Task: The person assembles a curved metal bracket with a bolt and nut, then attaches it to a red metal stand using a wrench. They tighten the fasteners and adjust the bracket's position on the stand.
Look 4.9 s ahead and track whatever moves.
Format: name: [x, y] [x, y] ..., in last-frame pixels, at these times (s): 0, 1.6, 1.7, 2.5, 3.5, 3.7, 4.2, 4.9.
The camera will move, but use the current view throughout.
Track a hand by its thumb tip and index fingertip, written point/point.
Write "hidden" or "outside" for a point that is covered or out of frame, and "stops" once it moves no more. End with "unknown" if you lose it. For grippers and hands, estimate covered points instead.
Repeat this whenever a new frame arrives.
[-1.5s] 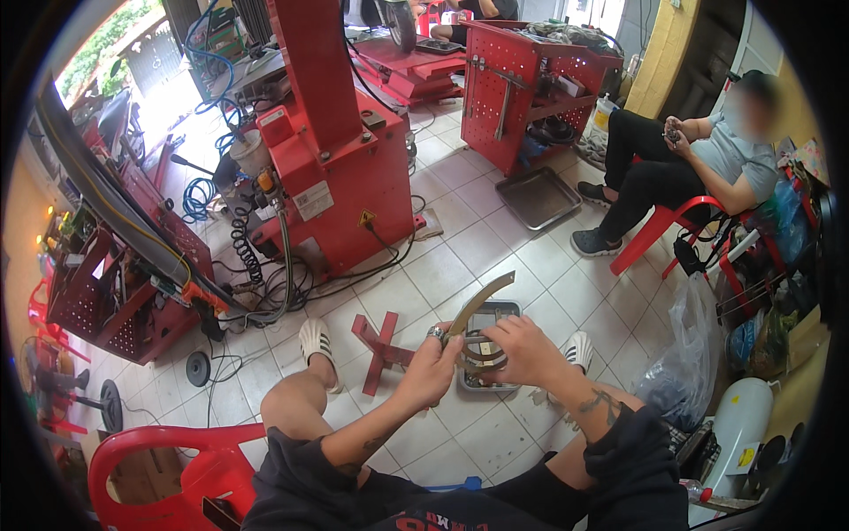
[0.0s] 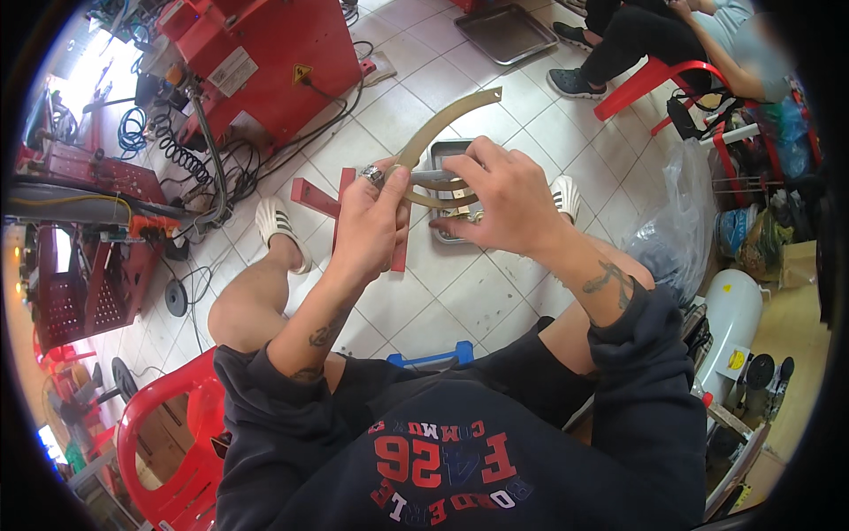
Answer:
curved brass-colored metal bracket: [405, 162] [418, 198] [419, 196] [408, 215] [394, 190] [397, 194] [418, 196] [431, 203]
silver combination wrench: [435, 177] [451, 256] [451, 253] [447, 263] [460, 202] [460, 204] [471, 194] [472, 191]
left hand: [404, 167]/[415, 163] [420, 192]/[436, 218] [420, 192]/[437, 218] [401, 181]/[427, 205] [380, 159]/[423, 167] [383, 157]/[426, 166] [435, 192]/[452, 193] [451, 210]/[459, 197]
right hand: [443, 217]/[453, 170] [450, 263]/[481, 229] [449, 265]/[479, 232] [441, 271]/[475, 250] [442, 217]/[472, 203] [449, 212]/[474, 200] [452, 205]/[475, 192] [462, 206]/[480, 193]

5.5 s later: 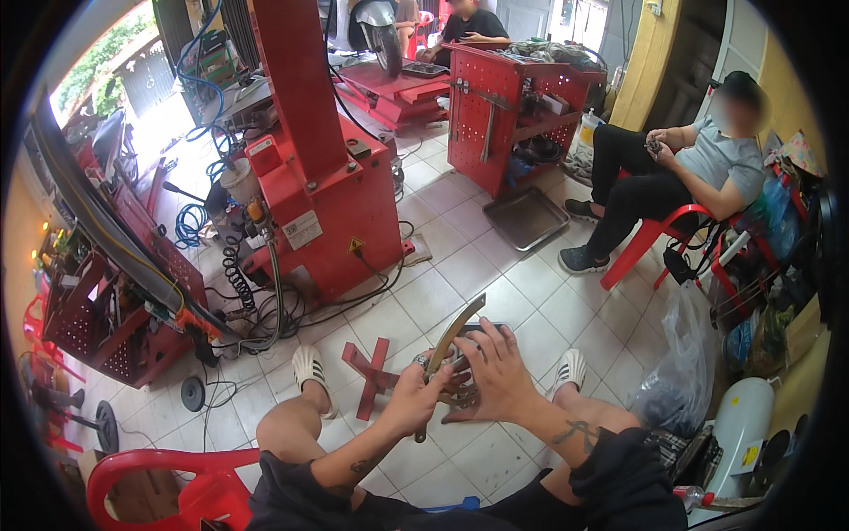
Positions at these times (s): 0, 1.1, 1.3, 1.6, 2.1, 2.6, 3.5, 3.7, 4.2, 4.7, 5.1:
curved brass-colored metal bracket: [434, 365] [437, 369] [436, 362] [437, 368] [435, 376] [438, 375] [446, 374] [439, 376] [435, 392] [434, 384] [418, 370]
silver combination wrench: [459, 358] [456, 362] [456, 356] [457, 361] [459, 368] [461, 373] [472, 376] [471, 400] [457, 412] [459, 399] [456, 376]
left hand: [451, 365]/[457, 354] [452, 371]/[457, 360] [453, 365]/[458, 355] [455, 367]/[460, 356] [453, 370]/[459, 365] [453, 372]/[456, 367] [441, 359]/[459, 374] [439, 361]/[455, 371] [438, 359]/[450, 385] [436, 352]/[452, 375] [404, 340]/[429, 357]
right hand: [454, 411]/[462, 340] [469, 401]/[463, 360] [469, 396]/[463, 354] [470, 401]/[462, 355] [461, 420]/[463, 362] [465, 413]/[459, 367] [459, 399]/[487, 378] [455, 422]/[479, 393] [443, 431]/[439, 411] [444, 417]/[450, 411] [465, 379]/[462, 371]

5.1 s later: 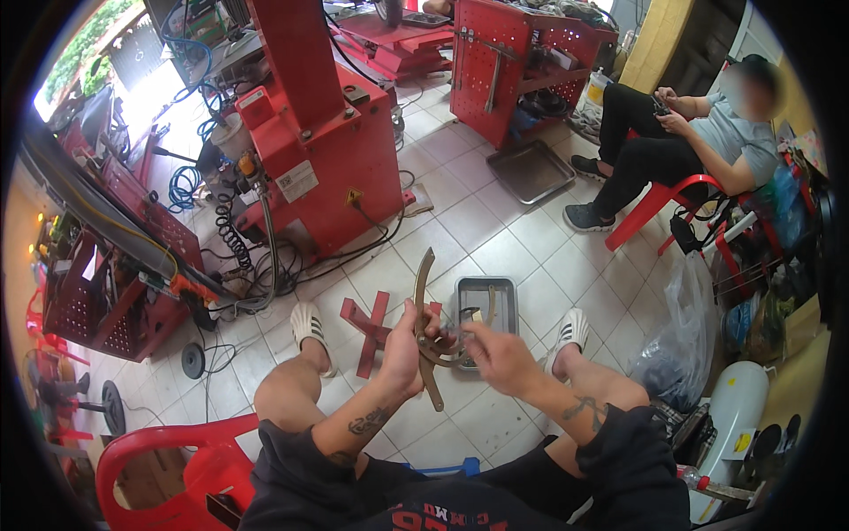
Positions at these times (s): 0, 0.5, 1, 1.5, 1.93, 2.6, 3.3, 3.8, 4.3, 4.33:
curved brass-colored metal bracket: [421, 329] [415, 331] [410, 327] [403, 319] [413, 321] [410, 329] [414, 329] [425, 338] [439, 323] [433, 320]
silver combination wrench: [460, 336] [443, 347] [445, 343] [440, 347] [445, 344] [438, 348] [467, 319] [461, 348] [478, 353] [479, 352]
left hand: [405, 297]/[431, 315] [400, 301]/[423, 316] [391, 296]/[414, 308] [385, 297]/[408, 308] [395, 294]/[419, 306] [388, 294]/[413, 307] [395, 290]/[425, 301] [413, 297]/[449, 309] [454, 325]/[450, 301] [449, 322]/[445, 298]
right hand: [470, 339]/[467, 330] [453, 363]/[429, 334] [448, 350]/[447, 334] [427, 388]/[447, 344] [436, 390]/[452, 360] [434, 390]/[453, 367] [448, 350]/[468, 335] [469, 368]/[475, 343] [484, 358]/[489, 332] [484, 357]/[488, 330]

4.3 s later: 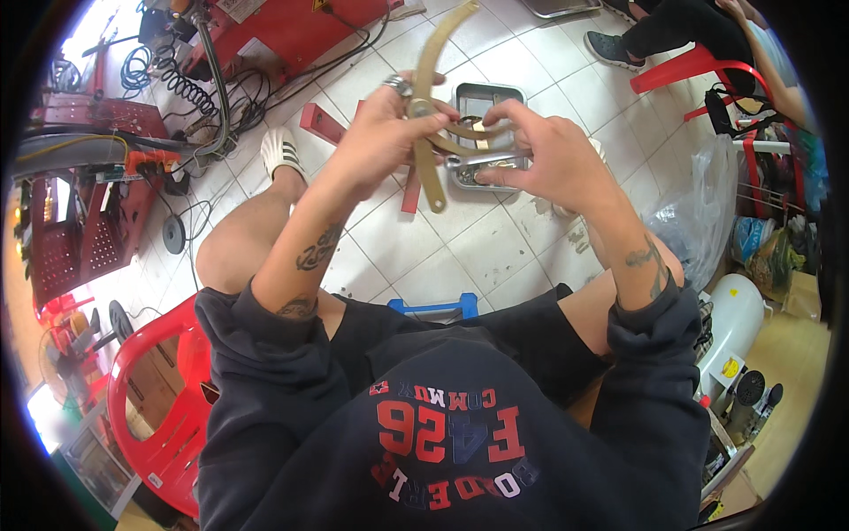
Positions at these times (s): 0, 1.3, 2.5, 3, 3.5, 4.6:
curved brass-colored metal bracket: [421, 110] [370, 101] [373, 104] [386, 115] [371, 108] [354, 109]
silver combination wrench: [487, 159] [543, 127] [499, 107] [431, 133] [410, 118] [446, 81]
left hand: [445, 112]/[438, 83] [391, 121]/[390, 119] [355, 45]/[403, 54] [358, 61]/[401, 74] [337, 59]/[377, 72] [290, 59]/[361, 61]
right hand: [494, 167]/[501, 130] [537, 132]/[545, 106] [508, 113]/[520, 136] [414, 220]/[449, 123] [419, 203]/[428, 120] [415, 215]/[453, 114]

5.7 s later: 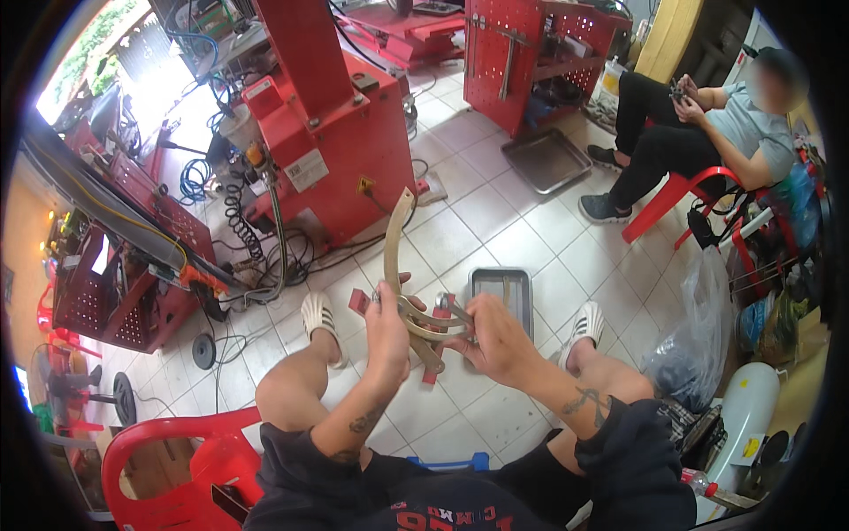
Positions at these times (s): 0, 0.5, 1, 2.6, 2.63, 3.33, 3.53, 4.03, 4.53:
curved brass-colored metal bracket: [397, 295] [410, 268] [423, 275] [360, 276] [362, 277] [357, 275] [361, 266] [438, 294] [440, 302]
silver combination wrench: [459, 312] [482, 306] [486, 308] [558, 264] [560, 265] [561, 272] [584, 255] [542, 274] [528, 301]
left hand: [379, 277]/[407, 272] [405, 273]/[419, 262] [423, 280]/[442, 289] [380, 284]/[368, 282] [382, 285]/[368, 284] [384, 283]/[365, 283] [393, 274]/[377, 275] [455, 302]/[433, 307] [460, 306]/[450, 308]
right hand: [450, 342]/[467, 315] [452, 336]/[477, 315] [454, 342]/[484, 323] [558, 269]/[537, 304] [559, 269]/[537, 304] [561, 282]/[543, 312] [576, 270]/[559, 298] [532, 275]/[524, 289] [534, 271]/[513, 306]

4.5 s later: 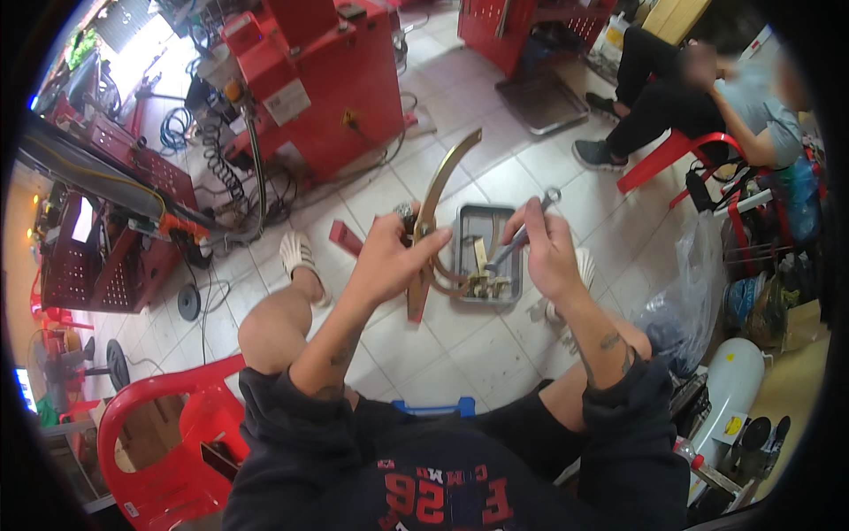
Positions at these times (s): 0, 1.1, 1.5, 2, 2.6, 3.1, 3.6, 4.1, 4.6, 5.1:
curved brass-colored metal bracket: [424, 231] [424, 233] [463, 276] [474, 268] [506, 249] [514, 234] [492, 263] [413, 278] [420, 272] [419, 273]
silver combination wrench: [521, 234] [540, 210] [519, 249] [520, 271] [542, 255] [549, 244] [536, 265] [459, 263] stops
red metal stand: [361, 246] [361, 246] [361, 246] [361, 246] [393, 266] [397, 265] [395, 293] [399, 313] [396, 322] [399, 323]
left hand: [446, 235]/[436, 237] [441, 253]/[429, 264] [473, 294]/[473, 285] [457, 266]/[451, 252] [352, 223]/[331, 227] [360, 238]/[353, 234] [379, 266]/[376, 254] [377, 290]/[379, 267] [387, 287]/[378, 277] [391, 283]/[389, 272]
right hand: [528, 200]/[505, 238] [519, 218]/[525, 212] [502, 279]/[518, 249] [503, 294]/[515, 297] [545, 263]/[556, 268] [546, 249]/[557, 253] [537, 268]/[546, 268] [459, 270]/[461, 264] [463, 260]/[459, 253] [459, 262]/[465, 258]

